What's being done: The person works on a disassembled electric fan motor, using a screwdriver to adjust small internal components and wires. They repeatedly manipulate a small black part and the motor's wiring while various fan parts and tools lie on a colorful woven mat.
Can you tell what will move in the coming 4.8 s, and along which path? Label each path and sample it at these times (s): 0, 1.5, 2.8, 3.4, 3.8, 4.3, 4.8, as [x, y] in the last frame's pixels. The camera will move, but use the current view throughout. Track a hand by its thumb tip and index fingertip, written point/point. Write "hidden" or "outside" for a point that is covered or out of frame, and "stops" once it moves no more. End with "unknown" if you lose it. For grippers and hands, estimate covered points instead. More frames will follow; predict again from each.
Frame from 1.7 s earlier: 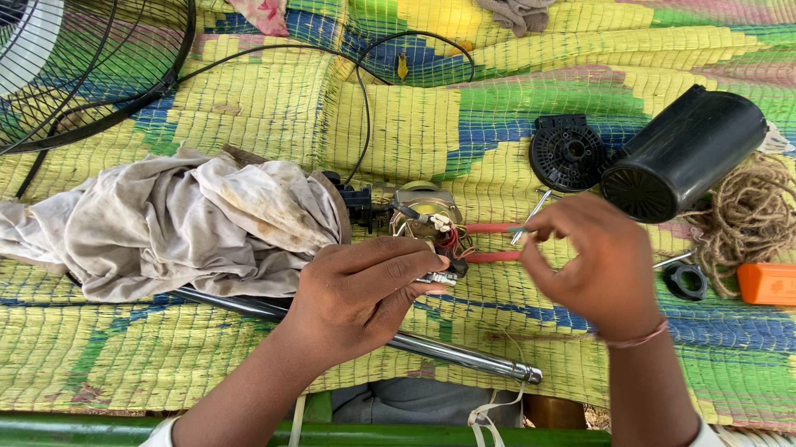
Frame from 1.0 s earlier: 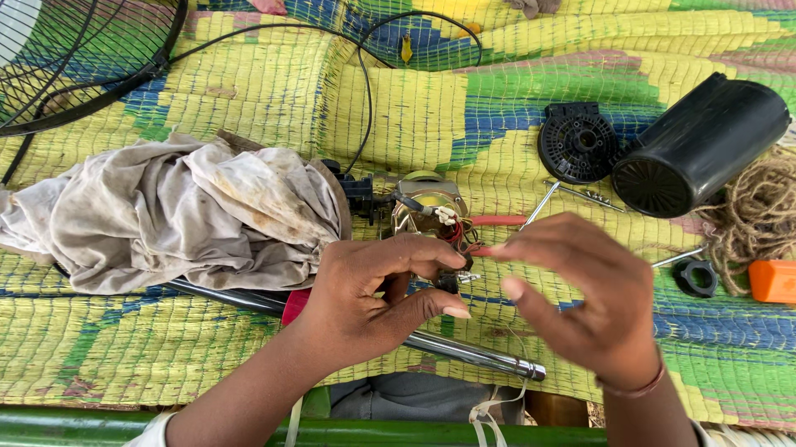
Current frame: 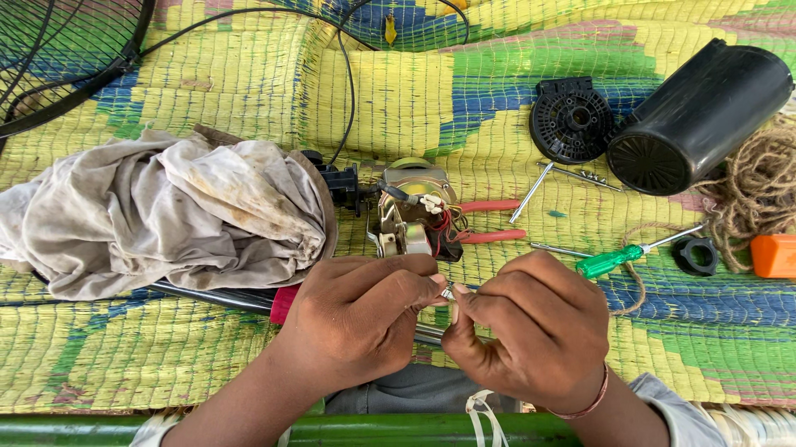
small black switch with metal terminals: [445, 293] [466, 348] [475, 332] [476, 332] [475, 336] [477, 341] [451, 287]
left hand: [406, 292]/[431, 288] [468, 399]/[454, 335] [447, 296]/[460, 320] [451, 299]/[458, 323] [456, 311]/[474, 328] [461, 315]/[475, 333] [457, 314]/[433, 301]
right hand: [455, 293]/[472, 304] [482, 339]/[495, 327] [499, 335]/[498, 329] [504, 343]/[513, 317] [503, 352]/[514, 330] [495, 351]/[510, 333] [466, 282]/[466, 277]

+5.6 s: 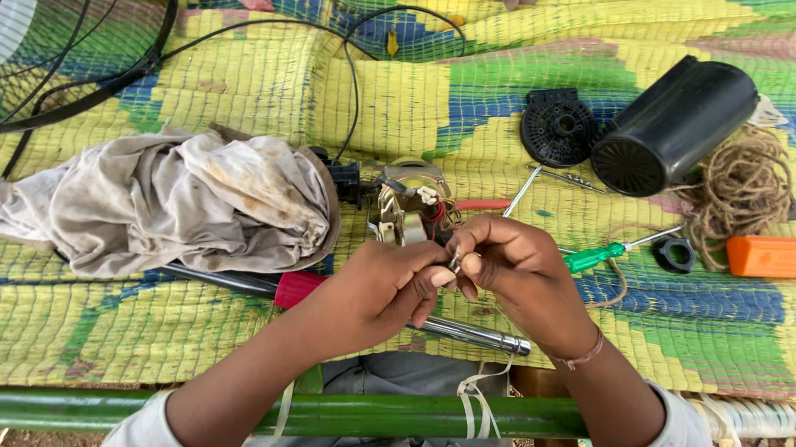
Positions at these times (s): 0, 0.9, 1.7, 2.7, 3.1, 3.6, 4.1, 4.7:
small black switch with metal terminals: [453, 264] [447, 277] [448, 277] [447, 315] [444, 300] [441, 283] [437, 267] [431, 260]
left hand: [445, 277]/[452, 283] [442, 263]/[447, 277] [439, 265]/[423, 285] [446, 304]/[422, 336] [453, 325]/[422, 341] [455, 321]/[422, 320] [436, 280]/[446, 262] [437, 278]/[445, 253]
right hand: [466, 256]/[460, 258] [435, 289]/[466, 273] [448, 297]/[458, 273] [438, 343]/[447, 329] [446, 356]/[446, 342] [476, 341]/[499, 315] [561, 203]/[571, 197] [511, 204]/[530, 192]

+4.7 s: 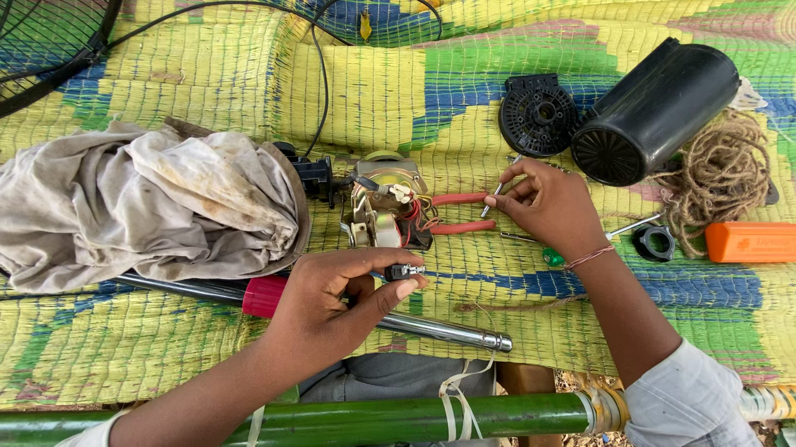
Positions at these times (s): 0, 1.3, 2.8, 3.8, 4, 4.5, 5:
small black switch with metal terminals: [402, 271] [386, 250] [389, 270] stops
flat-tipped metal screwdriver shaft: [500, 187] [460, 297] [430, 299] [431, 295] [432, 297] [420, 297] [424, 300]
left hand: [408, 289]/[417, 262] [378, 258]/[408, 246] [383, 274]/[398, 264] [375, 272]/[404, 259] [379, 271]/[410, 260] [376, 273]/[402, 262] [380, 275]/[398, 262]
right hand: [489, 205]/[507, 192] [457, 299]/[440, 301] [431, 314]/[420, 283] [431, 311]/[424, 288] [434, 312]/[426, 292] [420, 311]/[415, 277] [420, 312]/[407, 296]

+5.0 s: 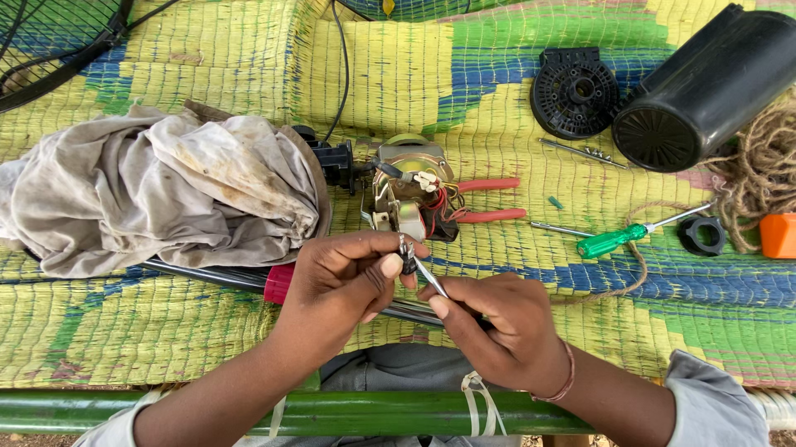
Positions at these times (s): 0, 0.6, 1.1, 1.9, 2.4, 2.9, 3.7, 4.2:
small black switch with metal terminals: [407, 258] [403, 260] [417, 265] [441, 297] [446, 292] [443, 289] [443, 288] [445, 319]
flat-tipped metal screwdriver shaft: [442, 292] [445, 294] [441, 273] [500, 266] [516, 303] [504, 304] [485, 305] [498, 320]
left hand: [395, 265]/[414, 250] [394, 261]/[412, 252] [409, 274]/[425, 255] [445, 315]/[436, 296] [445, 314]/[437, 298] [450, 309]/[435, 295] [429, 271]/[419, 323] [437, 296]/[444, 326]
right hand: [437, 304]/[423, 287] [445, 310]/[431, 291] [441, 289]/[429, 276] [460, 281]/[462, 281] [469, 278]/[472, 276] [455, 270]/[465, 266] [461, 314]/[475, 292] [476, 320]/[475, 305]

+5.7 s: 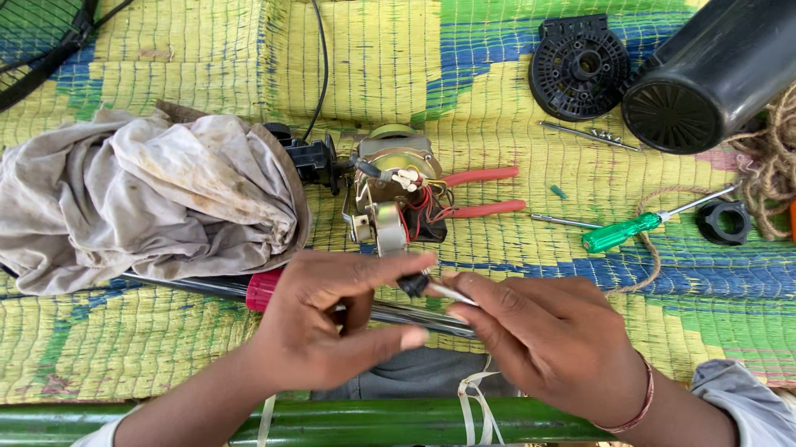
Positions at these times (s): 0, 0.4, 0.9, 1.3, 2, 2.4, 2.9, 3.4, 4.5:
small black switch with metal terminals: [414, 283] [417, 286] [415, 276] [412, 274] [393, 268] [401, 266] [408, 274] [424, 286] [409, 277]
flat-tipped metal screwdriver shaft: [468, 300] [468, 298] [469, 296] [474, 295] [433, 291] [461, 294] [467, 296] [454, 309] [480, 301]
left hand: [402, 314]/[422, 270] [409, 300]/[404, 250] [407, 285]/[426, 265] [408, 285]/[421, 267] [390, 279]/[401, 258] [390, 271]/[406, 253] [403, 280]/[420, 265] [419, 299]/[431, 278] [404, 281]/[420, 270]
right hand: [461, 312]/[462, 271] [487, 307]/[471, 286] [469, 303]/[469, 280] [467, 304]/[463, 283] [430, 295]/[437, 300] [454, 299]/[458, 301] [459, 302]/[463, 304] [442, 311]/[447, 310] [463, 302]/[465, 315]

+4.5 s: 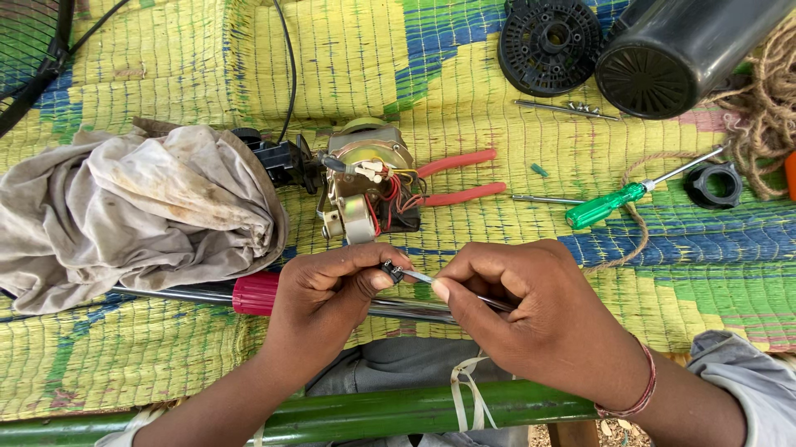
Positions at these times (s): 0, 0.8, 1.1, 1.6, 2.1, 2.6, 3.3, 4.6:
small black switch with metal terminals: [391, 271] [390, 265] [359, 240] [291, 203] [262, 203] [262, 213] [297, 223] [301, 220]
flat-tipped metal screwdriver shaft: [458, 289] [444, 285] [415, 264] [315, 232] [407, 155] [354, 213] [329, 242] [331, 241]
left hand: [386, 275]/[401, 263] [385, 273]/[400, 263] [358, 251]/[367, 232] [287, 216]/[290, 188] [259, 211]/[265, 216] [226, 221]/[255, 193] [289, 245]/[291, 208] [290, 241]/[293, 209]
right hand: [440, 291]/[445, 305] [432, 290]/[445, 305] [400, 267]/[414, 278] [316, 238]/[334, 253] [415, 180]/[390, 179] [338, 227]/[344, 200] [322, 255]/[321, 227] [328, 251]/[338, 244]

